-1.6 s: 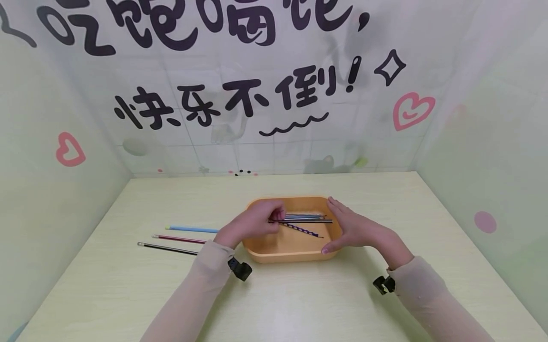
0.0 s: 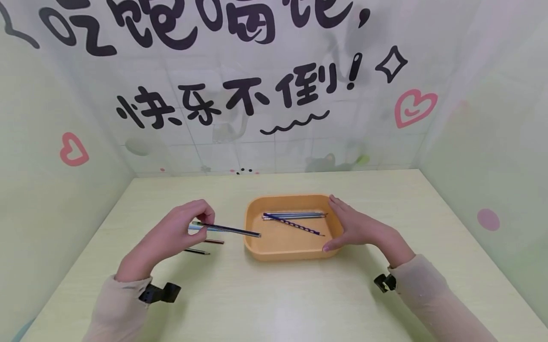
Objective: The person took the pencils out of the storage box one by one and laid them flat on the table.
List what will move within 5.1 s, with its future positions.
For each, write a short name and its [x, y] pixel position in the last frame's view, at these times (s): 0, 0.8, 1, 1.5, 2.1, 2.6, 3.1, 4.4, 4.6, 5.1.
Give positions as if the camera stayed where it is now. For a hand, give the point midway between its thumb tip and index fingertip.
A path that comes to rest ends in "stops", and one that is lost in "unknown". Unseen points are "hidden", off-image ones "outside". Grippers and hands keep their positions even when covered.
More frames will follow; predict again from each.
black and silver striped pencil: [224, 229] [179, 248] [175, 251] [168, 258] [172, 263] [171, 260] [166, 261] stops
left hand: [200, 227] [156, 246] [152, 250] [146, 257] [146, 260] [147, 257] [152, 252] [213, 219] [220, 218] [237, 216]

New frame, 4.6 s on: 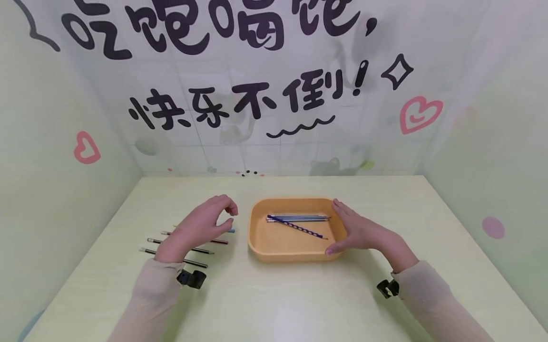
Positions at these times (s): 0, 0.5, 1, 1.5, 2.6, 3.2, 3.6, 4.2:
dark blue pencil with white dots: [297, 228] [297, 228] [297, 228] [297, 228] [299, 228] [293, 239] [293, 237] [290, 228]
left hand: [226, 218] [243, 217] [268, 220] [281, 223] [294, 232] [284, 239] [287, 239] [285, 229]

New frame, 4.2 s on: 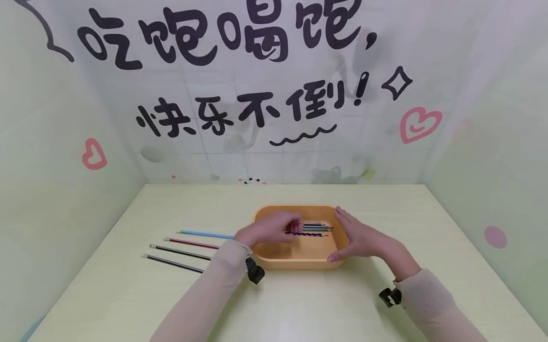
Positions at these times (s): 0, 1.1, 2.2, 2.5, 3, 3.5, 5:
dark blue pencil with white dots: [293, 234] [249, 221] [182, 253] [171, 262] [163, 273] [161, 274] [164, 270]
left hand: [288, 235] [248, 223] [176, 255] [165, 263] [155, 274] [151, 274] [168, 267]

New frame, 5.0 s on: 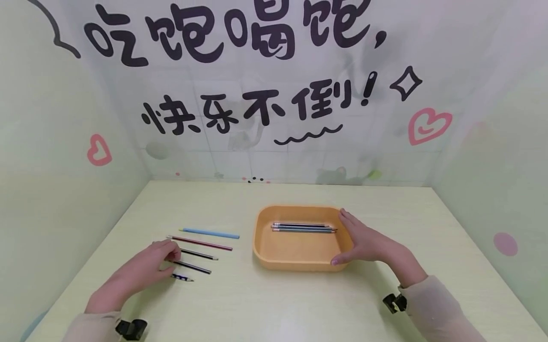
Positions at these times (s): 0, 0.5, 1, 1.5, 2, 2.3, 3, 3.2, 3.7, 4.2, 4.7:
gray-green pencil with eraser: [303, 231] [303, 231] [303, 231] [303, 231] [303, 231] [303, 231] [303, 231] [304, 236] [291, 247] [300, 247] [302, 239]
left hand: [170, 266] [197, 252] [228, 241] [257, 232] [281, 232] [288, 233] [290, 234] [286, 237] [281, 247] [282, 246] [286, 238]

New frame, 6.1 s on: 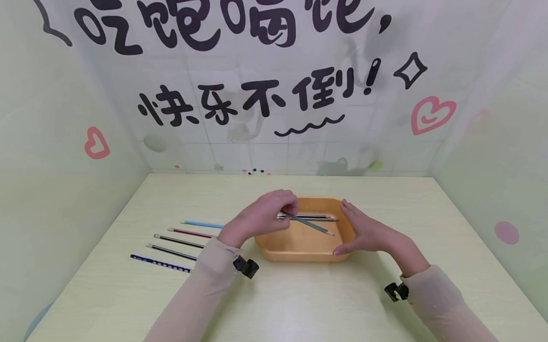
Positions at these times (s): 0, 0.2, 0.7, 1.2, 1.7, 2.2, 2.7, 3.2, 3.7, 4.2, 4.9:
gray-green pencil with eraser: [301, 220] [298, 218] [282, 212] [254, 211] [208, 226] [175, 251] [152, 270] [144, 277] [148, 282] [151, 277] [149, 276]
left hand: [282, 216] [278, 213] [264, 209] [236, 208] [191, 225] [157, 250] [134, 270] [129, 278] [132, 280] [137, 275] [133, 271]

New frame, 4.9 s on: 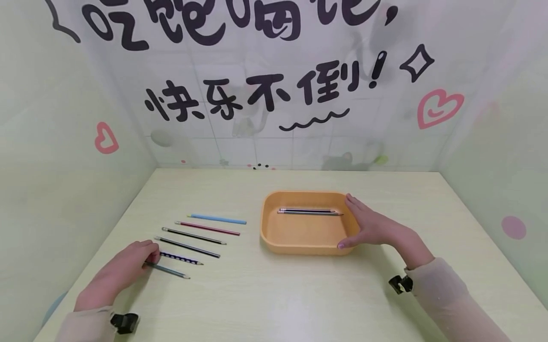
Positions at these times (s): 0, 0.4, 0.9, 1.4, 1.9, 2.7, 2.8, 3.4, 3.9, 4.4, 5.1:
dark blue-gray pencil: [311, 213] [311, 213] [311, 213] [311, 213] [311, 213] [311, 213] [311, 213] [311, 213] [311, 213] [311, 213] [311, 228]
left hand: [142, 263] [145, 261] [156, 252] [175, 238] [205, 225] [254, 218] [261, 218] [285, 218] [296, 218] [299, 219] [291, 227]

